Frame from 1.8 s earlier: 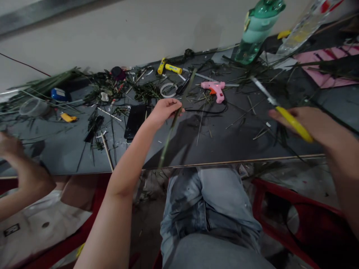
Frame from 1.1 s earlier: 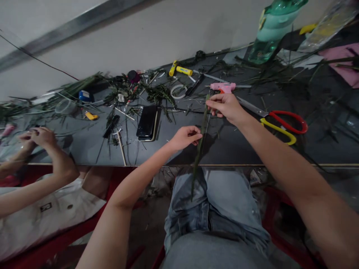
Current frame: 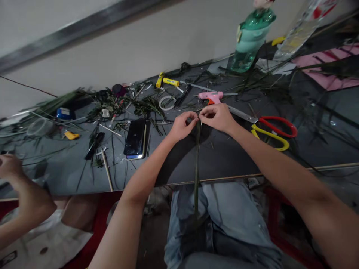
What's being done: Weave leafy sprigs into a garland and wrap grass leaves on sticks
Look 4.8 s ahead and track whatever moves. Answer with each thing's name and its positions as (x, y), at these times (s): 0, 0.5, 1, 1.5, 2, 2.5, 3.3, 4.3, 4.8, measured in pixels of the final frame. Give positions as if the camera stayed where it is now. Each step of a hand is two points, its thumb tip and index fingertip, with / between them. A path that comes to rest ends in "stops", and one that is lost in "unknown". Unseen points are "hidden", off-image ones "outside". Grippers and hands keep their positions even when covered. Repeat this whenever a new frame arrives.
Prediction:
long green grass leaf: (197, 164) (197, 160) (196, 161) (193, 164) (186, 161) (184, 158) (194, 160) (190, 148) (190, 150)
left hand: (196, 119)/(197, 120) (196, 121)/(198, 123) (198, 119)/(198, 120) (198, 120)/(197, 122) (203, 123)/(198, 124) (198, 118)/(197, 120) (204, 129)/(202, 128) unknown
right hand: (200, 119)/(200, 120) (198, 120)/(201, 122) (199, 117)/(199, 118) (198, 118)/(200, 119) (200, 115)/(205, 118) (191, 114)/(199, 120) (198, 107)/(206, 115) (208, 94)/(213, 105) (206, 97)/(212, 106)

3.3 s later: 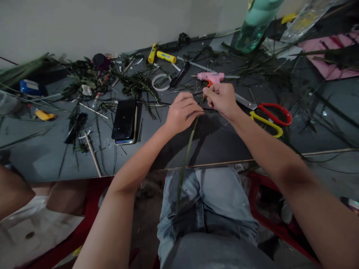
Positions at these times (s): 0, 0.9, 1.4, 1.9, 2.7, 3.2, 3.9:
long green grass leaf: (189, 146) (186, 134) (185, 135) (187, 132) (189, 113) (186, 110) (182, 118)
right hand: (197, 87)/(205, 97) (210, 71)/(215, 86) (208, 74)/(213, 87) (208, 74)/(212, 88) (188, 113)/(193, 113) (183, 112)/(187, 112) (181, 109)/(181, 109)

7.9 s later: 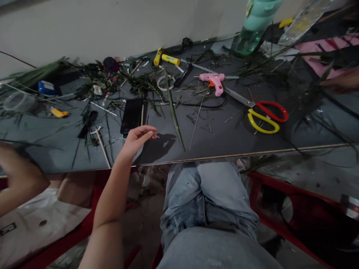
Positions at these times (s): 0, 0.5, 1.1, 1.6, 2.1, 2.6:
long green grass leaf: hidden hidden (199, 115) (207, 148) (215, 145) (196, 133)
left hand: (155, 132)/(157, 130) (158, 131)/(160, 131) (184, 106)/(188, 108) (192, 101)/(191, 91) (211, 116)/(205, 129) (206, 102)/(203, 108)

